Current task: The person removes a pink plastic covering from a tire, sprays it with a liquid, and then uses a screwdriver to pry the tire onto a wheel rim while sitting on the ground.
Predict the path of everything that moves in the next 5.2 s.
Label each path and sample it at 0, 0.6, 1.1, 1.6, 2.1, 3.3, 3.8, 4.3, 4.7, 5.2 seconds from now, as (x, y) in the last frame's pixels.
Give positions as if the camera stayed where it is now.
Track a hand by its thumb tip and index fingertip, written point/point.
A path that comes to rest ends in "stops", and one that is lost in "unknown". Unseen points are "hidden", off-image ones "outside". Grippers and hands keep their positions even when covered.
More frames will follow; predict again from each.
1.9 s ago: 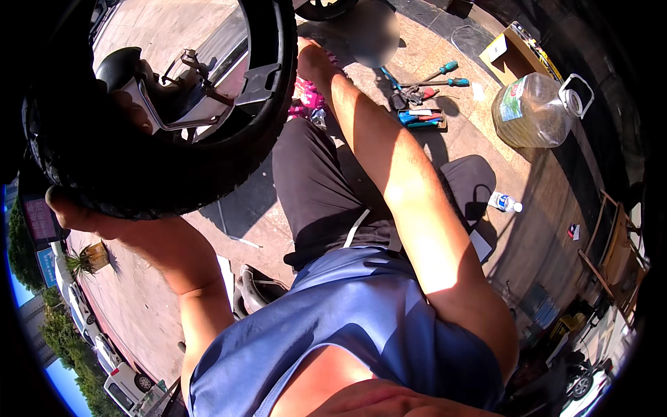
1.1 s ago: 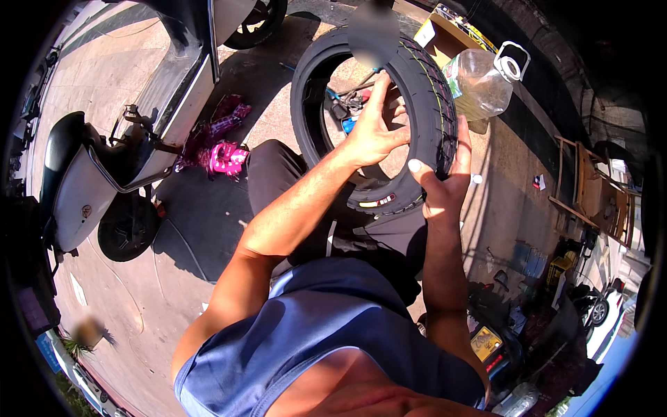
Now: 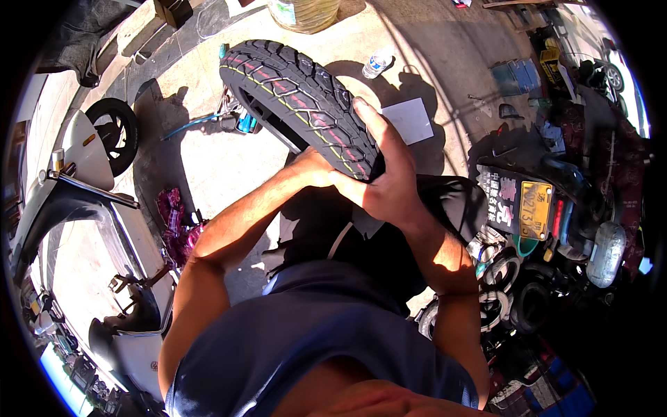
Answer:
new black treaded tire: (302, 109) (306, 109) (305, 112) (282, 122) (290, 101) (344, 101) (400, 169) (397, 177) (408, 189) (453, 264)
pair of teal-handled screwdrivers: (223, 54) (223, 54) (223, 54) (223, 54) (223, 54) (223, 54) (223, 54) (242, 68) (238, 35) (370, 109)
left hand: (354, 163)/(357, 133) (246, 138)/(228, 106) (244, 114)/(242, 94) (131, 173)/(155, 150) (89, 168)/(121, 98) (168, 81)/(176, 73) (226, 97)/(216, 93) (223, 92)/(217, 95) (211, 74)/(201, 76) (320, 105)/(309, 106)
right hand: (339, 174)/(363, 100) (350, 134)/(383, 74) (346, 117)/(367, 67) (420, 93)/(374, 81) (479, 95)/(452, 44) (347, 137)/(329, 146) (423, 182)/(452, 159) (397, 195)/(421, 174) (393, 204)/(425, 188) (434, 275)/(464, 276)

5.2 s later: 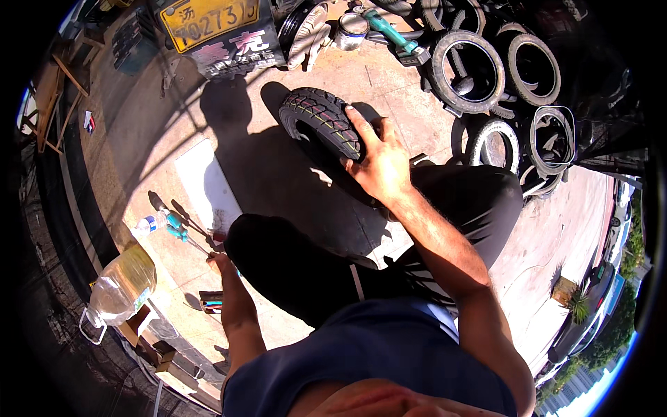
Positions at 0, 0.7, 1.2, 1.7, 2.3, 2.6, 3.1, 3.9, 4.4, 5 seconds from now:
new black treaded tire: (325, 136) (283, 137) (275, 161) (287, 134) (286, 132) (291, 131) (287, 123) (298, 111) (297, 116) (273, 111)
pair of teal-handled screwdrivers: (185, 236) (208, 190) (207, 180) stops
small metal can: (351, 31) (351, 31) (337, 26) (408, 92) (446, 130) stops
teal angle grinder: (391, 33) (391, 33) (391, 33) (391, 33) (380, 29) (392, 40) (464, 128) (469, 145) stops
small dark blue round part: hidden (352, 3) (352, 3) hidden hidden hidden hidden (351, 6) (426, 94) hidden
left hand: (207, 251)/(210, 258) (216, 237)/(212, 242) (256, 172)/(214, 182) (267, 131)/(227, 127) (266, 136)/(229, 129) (273, 130)/(235, 123) (266, 119)/(230, 108) (290, 131)/(252, 114) (291, 122)/(253, 111) (282, 112)/(237, 108)
right hand: (346, 163)/(346, 112) (276, 167)/(267, 113) (339, 43)/(339, 15) (419, 108)/(411, 77) (378, 48)/(386, 33) (401, 56)/(401, 45) (477, 149)/(474, 134) (345, 12)/(341, 9) (440, 98)/(438, 94) outside

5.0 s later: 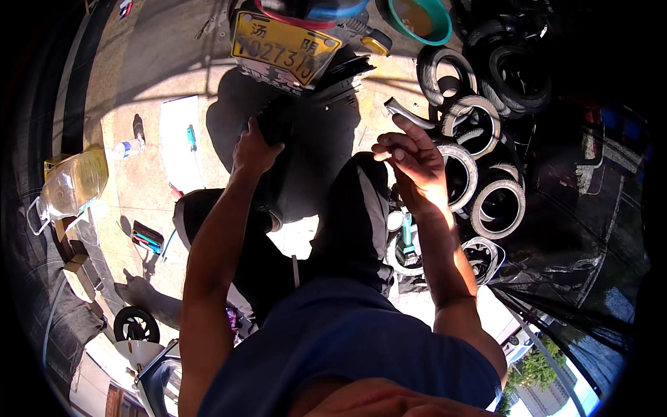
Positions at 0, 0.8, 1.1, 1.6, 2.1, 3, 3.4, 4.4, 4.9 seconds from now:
new black treaded tire: (273, 141) (63, 169) (71, 149) (104, 144) (64, 136) hidden hidden (226, 174) (236, 152)
green spray bottle with black nozzle: hidden hidden hidden hidden hidden hidden hidden (297, 201) (273, 179)
left hand: (279, 146)/(250, 118) (72, 200)/(46, 178) (66, 183)/(48, 170) (86, 172)/(74, 161) (57, 175)/(41, 171) unknown
right hand: (398, 153)/(394, 121) (111, 43)/(123, 31) outside outside unknown

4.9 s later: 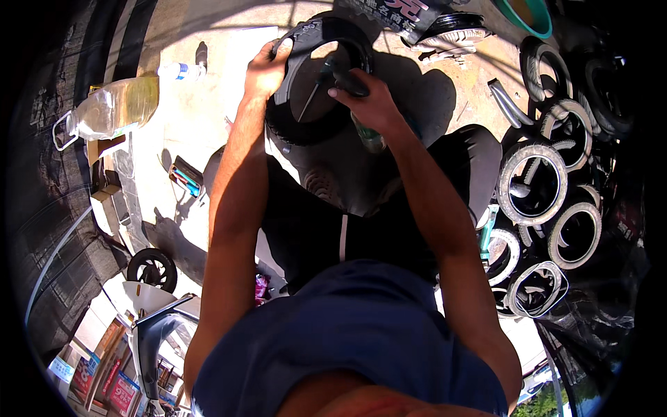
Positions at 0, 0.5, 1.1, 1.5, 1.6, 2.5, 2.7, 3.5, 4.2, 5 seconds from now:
new black treaded tire: (318, 81) (311, 82) (312, 86) (314, 81) (318, 81) (314, 94) (294, 102) (310, 89) (313, 76) (308, 78)
green spray bottle with black nozzle: (363, 120) (340, 122) (339, 151) (376, 114) (370, 146) (392, 130) (359, 129) (380, 139) (342, 150) (361, 125)
left hand: (286, 42)/(280, 44) (270, 41)/(266, 43) (271, 36)/(262, 36) (272, 45)/(259, 40) (278, 41)/(266, 37) (280, 58)/(261, 51) (261, 69)/(251, 58) (297, 69)/(270, 57) (280, 46)/(268, 44) (281, 45)/(267, 42)
right hand: (332, 89)/(344, 81) (316, 123)/(325, 112) (328, 156)/(339, 147) (362, 116)/(377, 117) (350, 136)/(362, 134) (370, 100)/(377, 95) (332, 97)/(339, 96) (361, 103)/(372, 107) (314, 128)/(322, 122) (345, 129)/(357, 125)

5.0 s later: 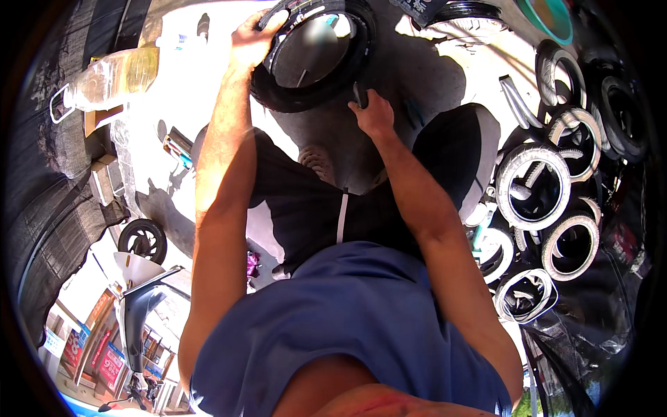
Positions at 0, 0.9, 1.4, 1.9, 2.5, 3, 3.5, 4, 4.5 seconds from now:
new black treaded tire: (313, 52) (339, 62) (328, 62) (352, 68) (326, 48) (333, 43) (326, 41) (358, 40) (328, 37)
green spray bottle with black nozzle: (364, 106) (537, 204) (529, 190) (536, 195) (459, 230) (456, 254) (469, 238) stops
left hand: (286, 17)/(274, 13) (296, 58)/(309, 43) (300, 56)/(308, 43) (324, 75)/(330, 48) (293, 36)/(302, 26) (293, 31)/(302, 22) (305, 14)/(310, 7) (353, 10)/(359, 2) outside/(295, 4)
right hand: (347, 109)/(360, 106) (553, 211)/(558, 218) (543, 190)/(545, 197) (547, 206)/(552, 212) (461, 253)/(470, 253) (450, 279)/(456, 281) (470, 249)/(475, 257) (493, 178)/(506, 182) (502, 157)/(523, 170)

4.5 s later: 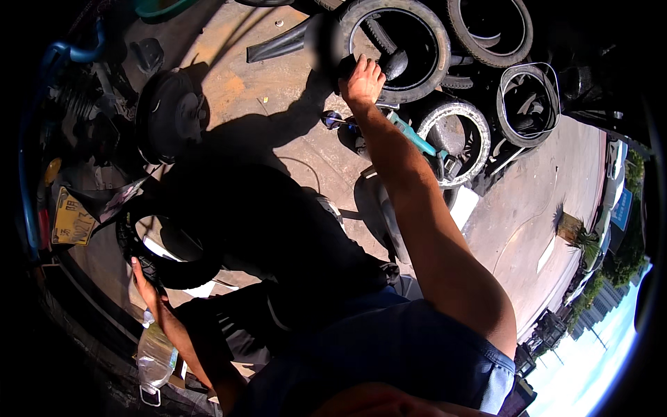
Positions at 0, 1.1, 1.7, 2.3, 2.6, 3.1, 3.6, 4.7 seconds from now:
new black treaded tire: (169, 242) (165, 229) (168, 237) (173, 231) (169, 240) (173, 236) (176, 227) (134, 312)
worn dusty gray tire: (394, 50) (437, 28) outside outside stops
curved shiny black fender piece: (394, 65) (394, 65) (394, 65) (394, 65) (386, 80) (473, 105) (518, 99) hidden
left hand: (133, 254)/(141, 254) (137, 235)/(145, 232) (147, 244)/(152, 240) (142, 253)/(148, 248) (139, 265)/(143, 257) (146, 260)/(149, 252) (143, 247)/(149, 241) (139, 347)/(118, 342)
right hand: (343, 80)/(367, 56) (458, 20)/(457, 14) outside (417, 51)/(407, 31) (400, 56)/(385, 47) (499, 88)/(498, 88) (550, 117)/(550, 117) (155, 212)/(142, 179)

